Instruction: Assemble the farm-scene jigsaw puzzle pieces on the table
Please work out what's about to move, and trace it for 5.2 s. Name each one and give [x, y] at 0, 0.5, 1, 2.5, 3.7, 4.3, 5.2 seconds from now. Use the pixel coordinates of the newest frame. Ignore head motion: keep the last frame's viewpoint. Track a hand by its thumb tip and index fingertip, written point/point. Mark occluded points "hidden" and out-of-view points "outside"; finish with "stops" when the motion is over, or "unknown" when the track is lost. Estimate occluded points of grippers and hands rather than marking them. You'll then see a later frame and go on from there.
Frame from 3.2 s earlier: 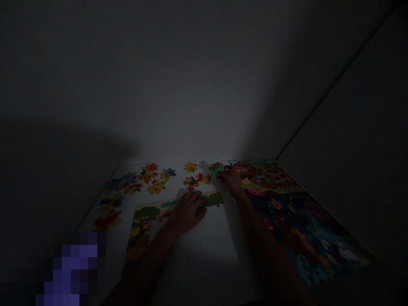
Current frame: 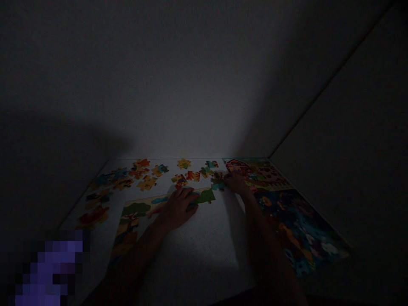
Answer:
tree trunk puzzle piece: [217, 177] [216, 176] [215, 175] [209, 209] stops
right hand: [224, 180]/[225, 177] [212, 176]/[221, 174] [215, 168]/[221, 168] [213, 214]/[212, 202] [224, 187]/[230, 186] [221, 191]/[221, 181] [227, 185]/[225, 180]

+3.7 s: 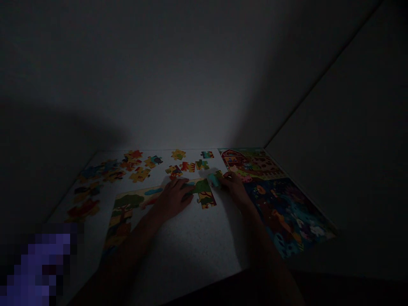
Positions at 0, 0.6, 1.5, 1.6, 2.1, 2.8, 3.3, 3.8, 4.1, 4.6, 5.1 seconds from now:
green and yellow puzzle piece: [202, 165] [202, 165] [202, 165] [202, 165] [201, 166] [208, 167] [208, 166] [209, 166] stops
left hand: [190, 194]/[194, 188] [190, 195]/[194, 188] [190, 195]/[194, 188] [190, 195]/[194, 188] [190, 195]/[194, 188] [190, 195]/[195, 187] [191, 196]/[195, 188] [191, 199]/[195, 190] [188, 192]/[193, 184] [136, 228]/[136, 208] [131, 227]/[133, 208]
right hand: [219, 177]/[225, 177] [215, 181]/[216, 171] [222, 175]/[220, 170] [216, 172]/[213, 166] [205, 170]/[207, 163] [205, 172]/[211, 166] [207, 171]/[211, 162] [210, 169]/[210, 164] [209, 166]/[206, 163] [177, 160]/[183, 153] [182, 160]/[182, 154]

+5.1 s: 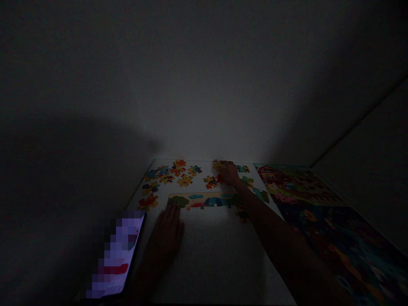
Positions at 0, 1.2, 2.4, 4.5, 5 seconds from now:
yellow and orange animal puzzle piece: [211, 181] [242, 196] [251, 225] [248, 222] [248, 222]
right hand: [219, 171]/[219, 165] [242, 195]/[242, 193] [252, 237]/[253, 224] [268, 209]/[267, 202] [257, 204]/[253, 198]

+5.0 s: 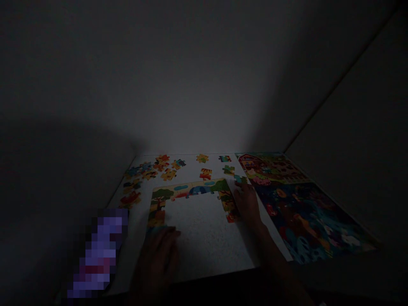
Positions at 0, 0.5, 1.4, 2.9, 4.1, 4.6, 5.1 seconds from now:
red and yellow striped puzzle piece: [206, 173] [206, 173] [207, 173] [239, 217] [228, 202] [197, 169] [198, 170]
left hand: [175, 245]/[182, 234] [163, 228]/[163, 210] stops
right hand: [236, 189]/[233, 184] [227, 189]/[225, 187] [212, 176]/[211, 168] [246, 216]/[251, 221] [233, 206]/[233, 196] [200, 169]/[200, 163] [244, 169]/[238, 166]

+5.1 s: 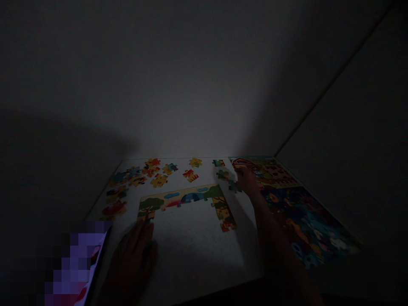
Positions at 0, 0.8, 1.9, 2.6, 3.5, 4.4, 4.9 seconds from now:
red and orange corner puzzle piece: [153, 162] [153, 162] [153, 162] [153, 162] [153, 162] [152, 166] [235, 236]
orange patterned puzzle piece: [150, 171] [150, 171] [150, 171] [151, 168] [141, 185] [137, 182] [137, 182]
right hand: [237, 174]/[231, 171] [235, 187]/[232, 182] [208, 178]/[206, 173] [152, 175]/[156, 168] [145, 183]/[143, 181] [148, 175]/[150, 162] [239, 235]/[237, 228]

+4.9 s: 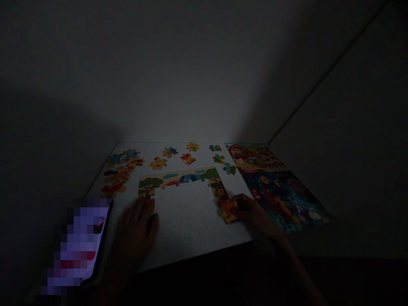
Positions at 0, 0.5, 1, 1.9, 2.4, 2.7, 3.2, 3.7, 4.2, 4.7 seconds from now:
red and yellow striped puzzle piece: [188, 159] [188, 159] [188, 159] [188, 159] [188, 159] [188, 159] [187, 158] [193, 156] [212, 221] [216, 222]
left hand: [154, 217]/[154, 201] [156, 216]/[155, 201] [157, 216]/[155, 201] [156, 217]/[154, 201] [152, 216]/[152, 199] [152, 217]/[152, 200] [152, 216]/[152, 200] [153, 217]/[152, 201] [187, 231]/[192, 214] [209, 230]/[214, 212]
right hand: [233, 209]/[231, 204] [232, 216]/[225, 211] [233, 217]/[224, 207] [230, 214]/[223, 204] [233, 169]/[233, 166] [226, 169]/[230, 165] [188, 161]/[194, 157] [193, 159]/[194, 157] [228, 212]/[225, 203] [229, 218]/[225, 214]

